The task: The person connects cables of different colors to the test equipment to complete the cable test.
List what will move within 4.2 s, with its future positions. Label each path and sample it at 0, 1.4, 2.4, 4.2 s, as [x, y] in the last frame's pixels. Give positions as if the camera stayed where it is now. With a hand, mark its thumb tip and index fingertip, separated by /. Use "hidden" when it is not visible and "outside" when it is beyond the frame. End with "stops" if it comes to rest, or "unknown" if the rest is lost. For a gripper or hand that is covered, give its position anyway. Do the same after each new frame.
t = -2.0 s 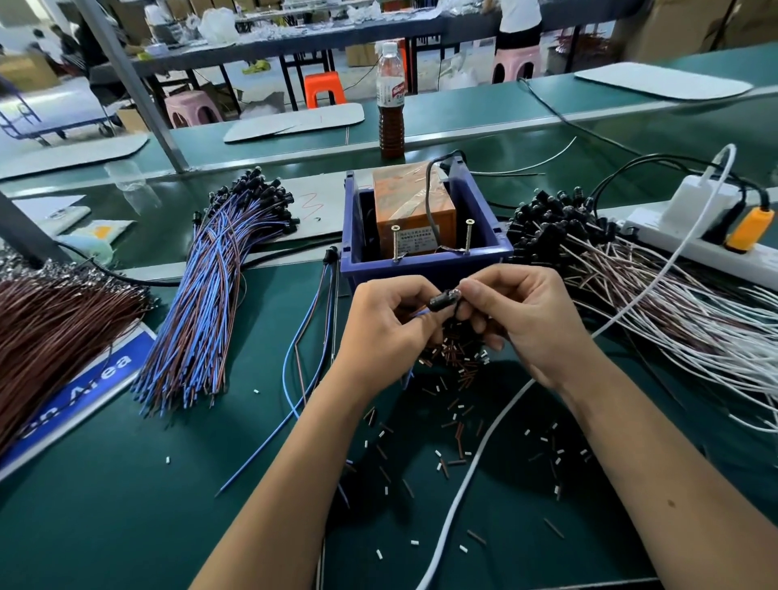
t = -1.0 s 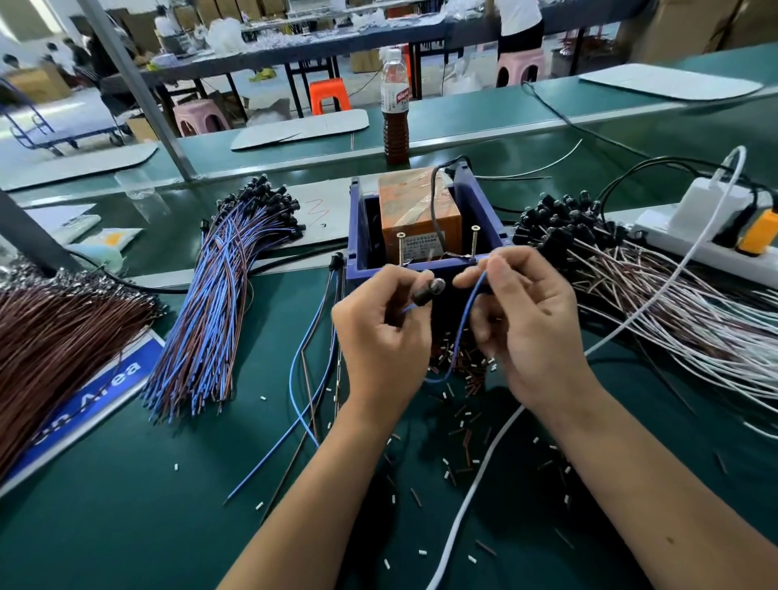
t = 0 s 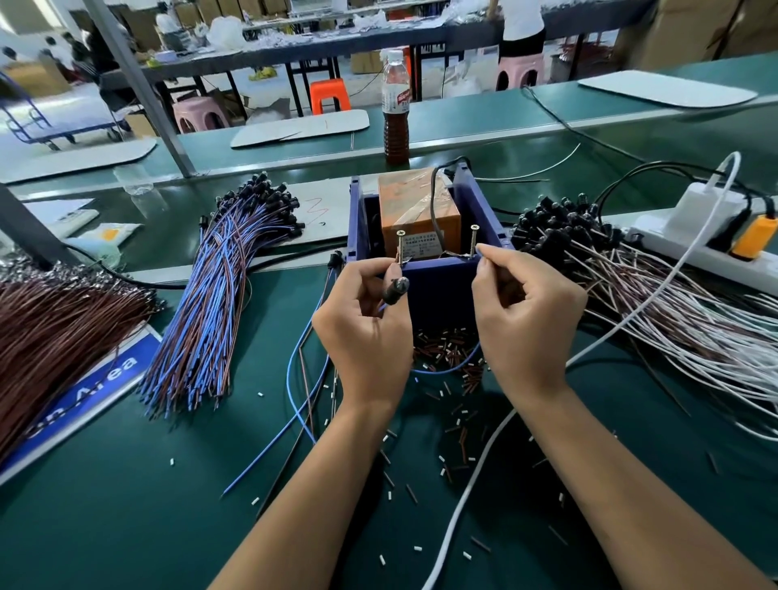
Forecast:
small bulb with blue and brown wires: [394, 292] [248, 315] [268, 312] hidden
left hand: [392, 269]/[399, 273] [296, 242]/[291, 261] [304, 240]/[314, 241] [235, 214]/[231, 209]
right hand: [494, 256]/[486, 245] [248, 249]/[244, 287] [227, 349]/[203, 402] [241, 267]/[260, 277]

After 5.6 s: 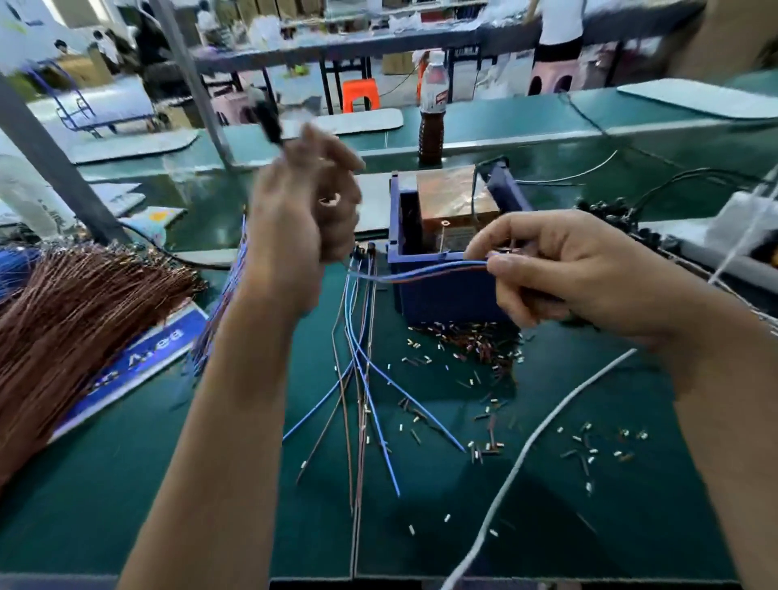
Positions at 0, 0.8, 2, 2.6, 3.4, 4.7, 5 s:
small bulb with blue and brown wires: hidden [496, 315] [494, 288] [457, 267] [461, 258] [404, 257] [404, 257]

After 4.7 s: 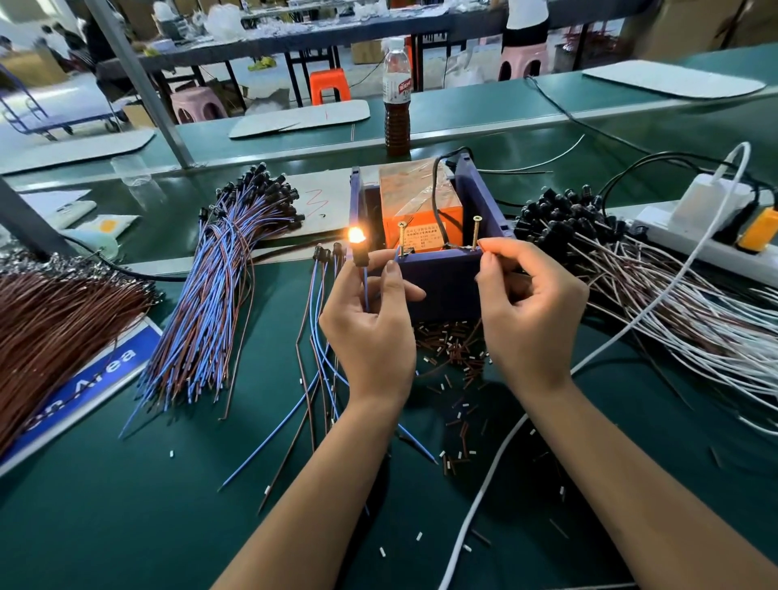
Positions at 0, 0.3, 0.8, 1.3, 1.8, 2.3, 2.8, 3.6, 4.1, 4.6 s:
small bulb with blue and brown wires: [362, 262] [362, 262] [274, 276] [269, 272] [163, 312] [244, 306] [291, 326] hidden hidden hidden
small bulb with blue and brown wires: hidden hidden hidden hidden hidden hidden hidden [237, 253] [170, 142] [301, 282]
left hand: [385, 264]/[393, 256] [389, 265]/[396, 257] [260, 211]/[290, 224] [251, 217]/[274, 223] [196, 164]/[224, 197] [268, 185]/[289, 214] [297, 220]/[287, 242] [223, 218]/[222, 218] unknown
right hand: [496, 250]/[485, 242] [496, 251]/[482, 243] [501, 255]/[469, 281] [259, 228]/[238, 277] [307, 235]/[235, 313] [234, 385]/[261, 433] [269, 374]/[309, 387] [229, 269]/[237, 265] [196, 172]/[175, 210] [411, 254]/[416, 277]

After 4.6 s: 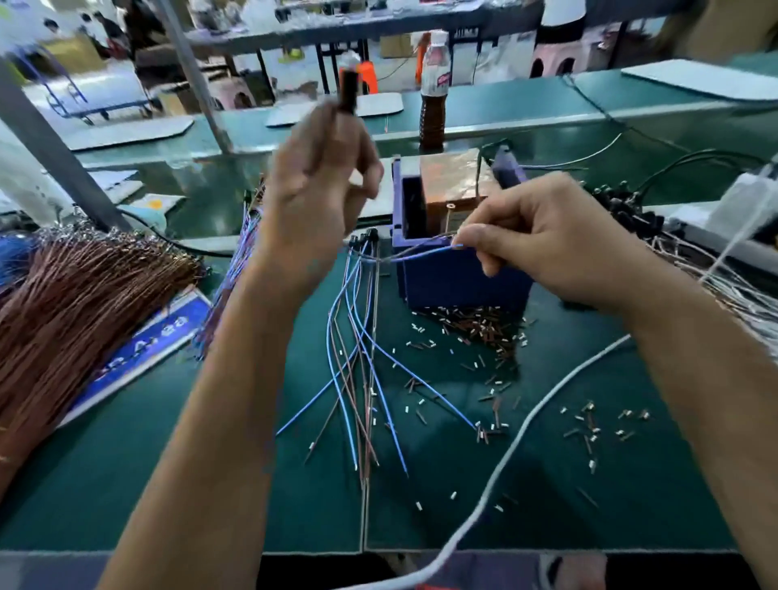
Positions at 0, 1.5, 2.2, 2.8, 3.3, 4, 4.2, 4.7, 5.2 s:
small bulb with blue and brown wires: [359, 253] [493, 274] [494, 276] [477, 271] [484, 274] [445, 267] [477, 283] [478, 278] [395, 271]
left hand: [345, 130]/[365, 167] [472, 273]/[475, 278] [493, 276]/[496, 284] [484, 273]/[479, 286] [492, 276]/[488, 289] [459, 257]/[463, 272] [478, 258]/[480, 274] [478, 257]/[484, 273] [423, 248]/[433, 241]
right hand: [460, 233]/[463, 255] [530, 269]/[525, 267] [526, 264]/[514, 280] [511, 277]/[503, 278] [512, 268]/[505, 273] [553, 247]/[547, 256] [497, 278]/[489, 265] [520, 255]/[513, 255] [547, 230]/[538, 239]

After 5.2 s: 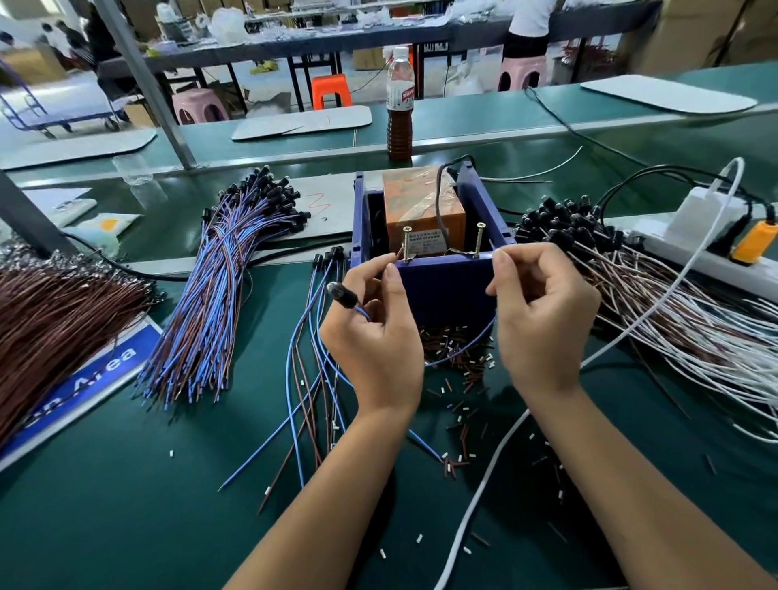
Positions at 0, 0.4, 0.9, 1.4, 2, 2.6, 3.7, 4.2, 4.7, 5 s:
small bulb with blue and brown wires: [349, 300] [352, 296] [349, 295] [337, 292] [157, 240] [245, 303] [290, 395] hidden hidden hidden
small bulb with blue and brown wires: hidden hidden hidden hidden hidden hidden hidden [231, 282] [247, 224] [263, 240]
left hand: [382, 271]/[392, 265] [388, 271]/[397, 264] [386, 273]/[397, 267] [375, 266]/[392, 260] [236, 186]/[300, 201] [268, 182]/[276, 192] [248, 239]/[239, 239] [219, 225]/[209, 226] unknown
right hand: [507, 251]/[499, 260] [498, 247]/[486, 246] [498, 250]/[486, 247] [508, 255]/[500, 249] [348, 269]/[326, 294] [252, 352]/[235, 356] [248, 319]/[262, 328] [248, 317]/[256, 302] [249, 266]/[223, 261] [341, 282]/[327, 314]

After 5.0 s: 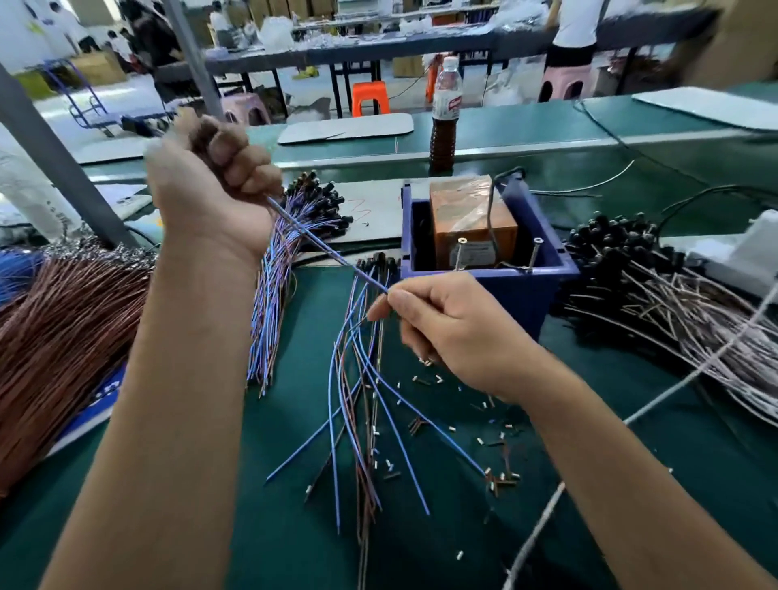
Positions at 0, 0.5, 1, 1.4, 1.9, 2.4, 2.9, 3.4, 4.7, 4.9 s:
small bulb with blue and brown wires: [322, 246] [514, 330] [502, 364] [508, 355] [513, 357] [506, 362] [495, 335] [457, 345] [438, 311] [441, 311]
right hand: [394, 290]/[378, 321] [498, 328]/[508, 361] [542, 311]/[534, 320] [566, 282]/[525, 316] [527, 307]/[524, 321] [572, 284]/[561, 307] [510, 316]/[502, 303] [557, 286]/[551, 299] [554, 266]/[540, 263] [554, 268]/[540, 263]

